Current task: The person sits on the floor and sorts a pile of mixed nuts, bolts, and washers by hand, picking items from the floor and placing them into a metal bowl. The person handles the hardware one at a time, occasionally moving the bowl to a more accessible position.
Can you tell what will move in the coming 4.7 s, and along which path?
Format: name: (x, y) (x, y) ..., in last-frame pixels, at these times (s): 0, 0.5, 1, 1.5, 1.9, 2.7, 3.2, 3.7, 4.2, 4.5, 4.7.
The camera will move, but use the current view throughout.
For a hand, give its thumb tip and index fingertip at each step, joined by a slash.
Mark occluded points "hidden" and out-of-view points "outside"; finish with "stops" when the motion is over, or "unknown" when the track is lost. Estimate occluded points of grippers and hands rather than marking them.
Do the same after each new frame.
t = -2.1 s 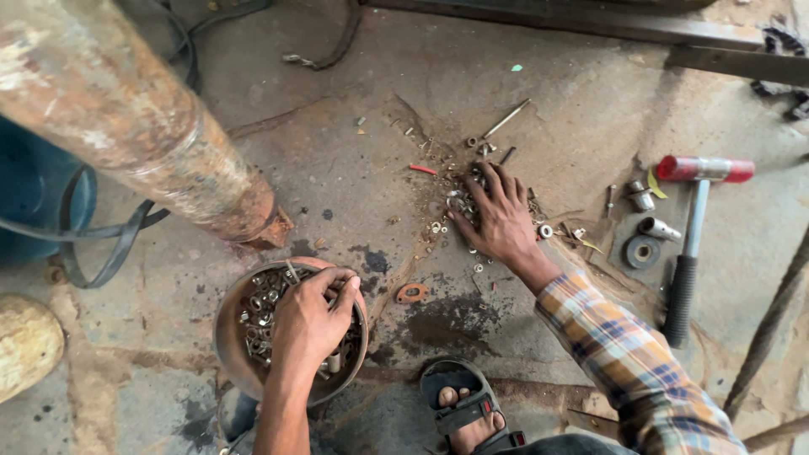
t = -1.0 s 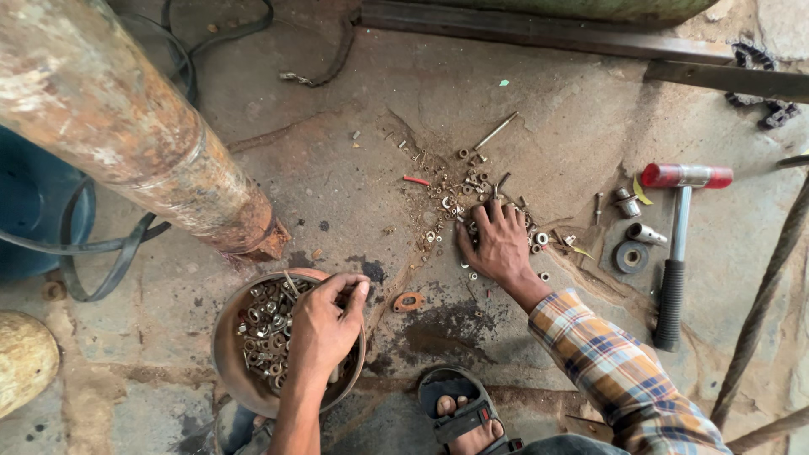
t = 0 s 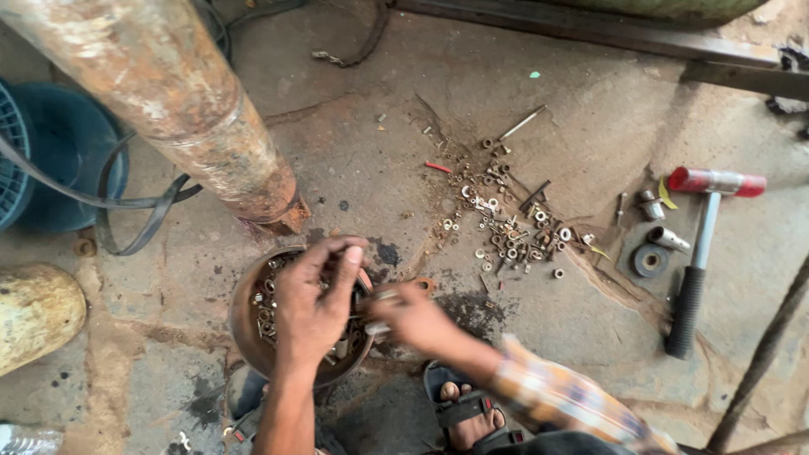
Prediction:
left hand: (357, 257)/(361, 249) (369, 263)/(372, 257) (402, 269)/(402, 277) (404, 280)/(403, 281) (408, 277)/(406, 280) (414, 257)/(415, 248) (411, 260)/(411, 250) (414, 257)/(414, 246) (413, 257)/(415, 247) (412, 259)/(418, 255) (398, 271)/(419, 276)
right hand: (375, 309)/(369, 312) (436, 262)/(431, 259) (468, 237)/(465, 233) (449, 234)/(448, 221) (484, 227)/(479, 220) (473, 230)/(471, 225) (461, 223)/(460, 219) (463, 235)/(463, 227) (463, 235)/(460, 225) (454, 261)/(452, 254) (408, 325)/(410, 309)

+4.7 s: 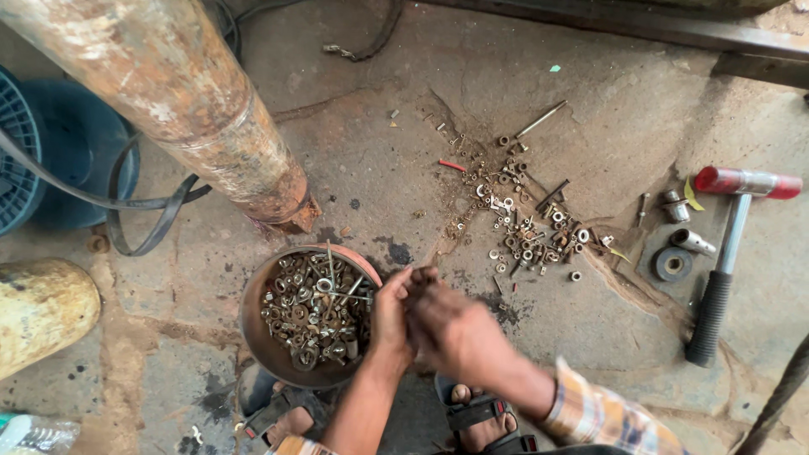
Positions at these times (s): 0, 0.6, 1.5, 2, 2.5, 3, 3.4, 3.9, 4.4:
left hand: (408, 265)/(430, 271) (322, 292)/(342, 294) (407, 281)/(402, 279) (329, 244)/(365, 243) (264, 242)/(301, 239) (330, 240)/(347, 240) (477, 237)/(472, 226) (469, 239)/(473, 227) (469, 244)/(474, 242)
right hand: (418, 321)/(420, 305) (466, 231)/(462, 224) (459, 234)/(463, 223) (412, 253)/(402, 242) (418, 223)/(418, 211) (471, 269)/(470, 259) (502, 255)/(503, 244) (518, 240)/(520, 230) (501, 244)/(503, 231)

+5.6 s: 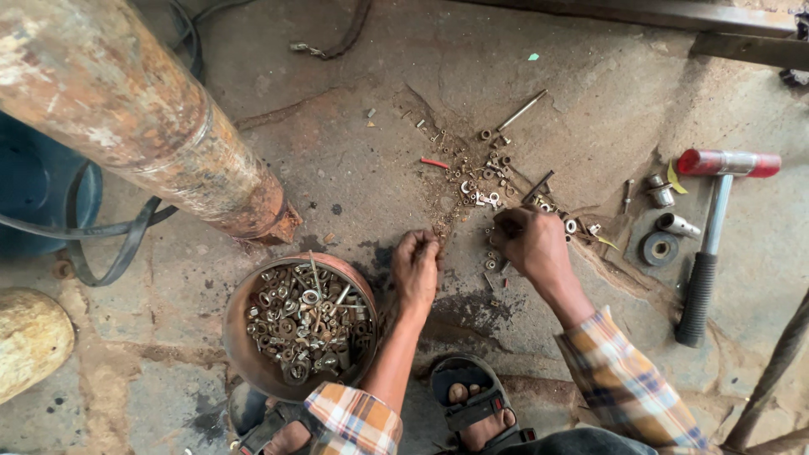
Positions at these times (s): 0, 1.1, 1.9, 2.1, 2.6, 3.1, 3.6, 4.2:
left hand: (432, 241)/(436, 247) (434, 253)/(448, 253) (426, 254)/(444, 257) (424, 247)/(444, 246) (357, 306)/(358, 301) (435, 251)/(443, 250) (431, 245)/(448, 252) (429, 249)/(448, 256)
right hand: (498, 232)/(497, 220) (474, 207)/(470, 188) (471, 194)/(480, 185) (477, 231)/(473, 216) (472, 199)/(467, 187) (482, 203)/(478, 192) (477, 243)/(471, 236) (486, 213)/(486, 200)

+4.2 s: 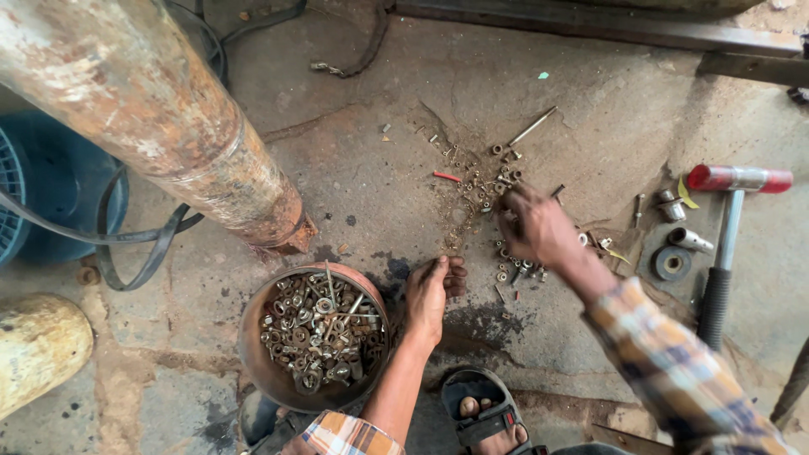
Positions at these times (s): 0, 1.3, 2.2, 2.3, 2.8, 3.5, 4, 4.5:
handful of small nuts: (449, 277) (449, 282) (447, 281) (445, 276) (445, 276) (440, 270) (408, 288) (365, 313)
left hand: (443, 257)/(461, 263) (444, 263)/(462, 271) (439, 262)/(456, 267) (435, 260)/(454, 263) (436, 257)/(453, 259) (432, 254)/(448, 253) (391, 299)/(393, 296) (392, 296)/(388, 280)
right hand: (500, 222)/(499, 209) (493, 215)/(490, 206) (468, 230)/(479, 219) (466, 248)/(469, 240) (485, 198)/(488, 193) (485, 198)/(490, 191) (482, 187)/(469, 173) (479, 185)/(479, 174)

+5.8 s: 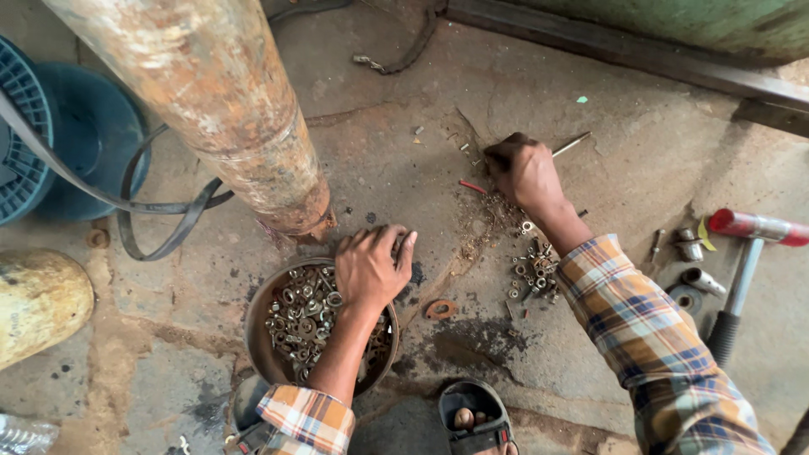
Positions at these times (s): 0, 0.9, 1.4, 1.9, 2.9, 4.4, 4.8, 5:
left hand: (409, 232)/(398, 233) (392, 227)/(384, 229) (390, 228)/(384, 230) (391, 230)/(385, 233) (391, 228)/(385, 231) (358, 258)/(356, 254) (427, 261)/(420, 266) (424, 262)/(416, 267)
right hand: (492, 158)/(488, 148) (481, 132)/(468, 124) (495, 128)/(486, 122) (494, 179)/(491, 173) (486, 154)/(480, 149) (458, 255)/(446, 236) (497, 203)/(497, 197) (509, 197)/(509, 180)

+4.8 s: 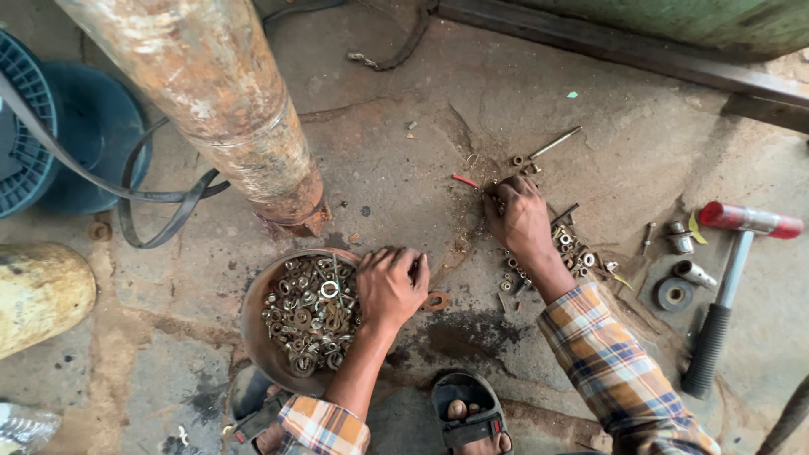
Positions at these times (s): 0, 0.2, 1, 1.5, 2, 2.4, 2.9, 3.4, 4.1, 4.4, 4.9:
handful of small nuts: hidden hidden hidden hidden hidden hidden (339, 315) hidden hidden hidden (229, 336)
left hand: (422, 255)/(415, 261) (418, 257)/(411, 262) (416, 256)/(411, 262) (432, 268)/(415, 252) (417, 260)/(410, 262) (418, 259)/(411, 262) (345, 289)/(350, 294) (164, 355)/(154, 354) (198, 341)/(188, 341) (196, 338)/(188, 341) (238, 309)/(229, 306)
right hand: (490, 197)/(490, 192) (502, 191)/(501, 175) (481, 193)/(478, 192) (358, 314)/(344, 298) (522, 195)/(529, 174) (524, 193)/(523, 175) (507, 190)/(529, 171) (545, 189)/(545, 180) (535, 169)/(534, 160) (525, 175)/(529, 165) (521, 160)/(522, 149)

